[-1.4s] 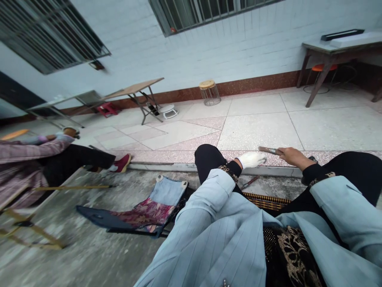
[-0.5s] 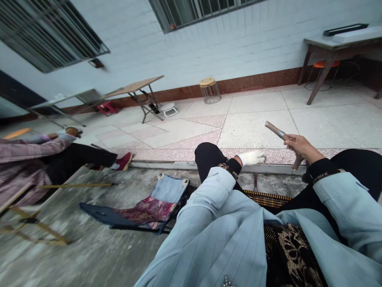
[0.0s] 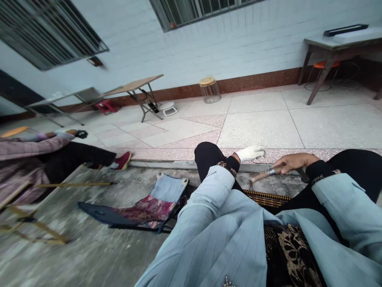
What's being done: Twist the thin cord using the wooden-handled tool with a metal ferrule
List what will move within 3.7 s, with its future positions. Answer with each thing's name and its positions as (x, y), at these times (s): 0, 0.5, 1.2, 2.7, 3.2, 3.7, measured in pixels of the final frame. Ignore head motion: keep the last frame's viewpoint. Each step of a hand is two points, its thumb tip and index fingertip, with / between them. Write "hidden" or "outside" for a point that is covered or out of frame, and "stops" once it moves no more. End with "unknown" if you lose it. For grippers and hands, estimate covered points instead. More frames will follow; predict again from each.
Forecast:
forked wooden tool with metal ferrule: (275, 171) (280, 141) (276, 154) (278, 141) (275, 168) (285, 136)
right hand: (283, 175)/(272, 172) (281, 146)/(279, 141) (283, 159)/(272, 154) (279, 147)/(277, 141) (282, 171)/(274, 170) (284, 142)/(282, 136)

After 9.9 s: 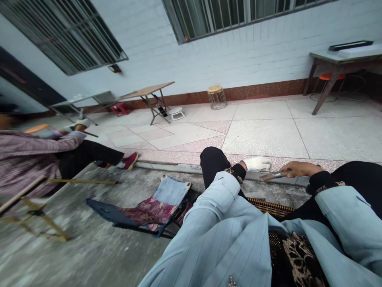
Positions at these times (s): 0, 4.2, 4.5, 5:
forked wooden tool with metal ferrule: (282, 175) (282, 178) (292, 140) (285, 163)
right hand: (288, 178)/(281, 176) (290, 182)/(283, 181) (290, 148)/(288, 144) (291, 168)/(287, 166)

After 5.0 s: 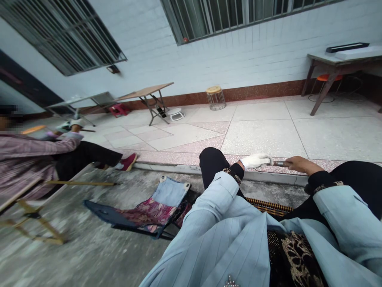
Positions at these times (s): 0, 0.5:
right hand: (289, 168)/(285, 166) (285, 165)/(276, 159)

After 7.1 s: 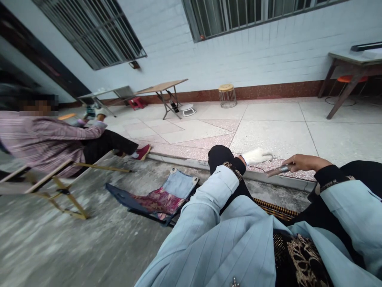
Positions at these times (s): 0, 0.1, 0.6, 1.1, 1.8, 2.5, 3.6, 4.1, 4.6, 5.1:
forked wooden tool with metal ferrule: (286, 168) (286, 171) (287, 152) (285, 167) (287, 163) (296, 142) (292, 145) (286, 169) (292, 147) (288, 153)
thin dark cord: (263, 168) (262, 168) (271, 172) (270, 171) (272, 172) (273, 172) (273, 171) (272, 166) (274, 172) (272, 171)
right hand: (292, 171)/(283, 168) (292, 175)/(281, 170) (288, 156)/(285, 150) (291, 172)/(280, 166) (293, 166)/(287, 164) (294, 147)/(293, 141) (291, 150)/(290, 144) (293, 175)/(281, 170) (292, 153)/(291, 146) (291, 158)/(282, 150)

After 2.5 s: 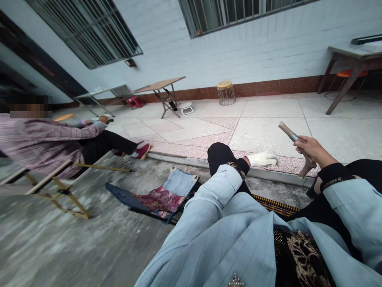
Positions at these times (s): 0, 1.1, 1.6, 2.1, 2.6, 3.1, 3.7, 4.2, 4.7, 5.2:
forked wooden tool with metal ferrule: (295, 139) (291, 142) (285, 166) (291, 144) (287, 150) (289, 158) (291, 145) (286, 174) (294, 140) (290, 155)
right hand: (293, 143)/(293, 138) (291, 147)/(289, 140) (292, 171)/(281, 167) (292, 149)/(290, 142) (290, 155)/(281, 147) (294, 162)/(287, 157) (292, 149)/(290, 142) (295, 177)/(284, 174) (292, 146)/(292, 137) (293, 160)/(293, 160)

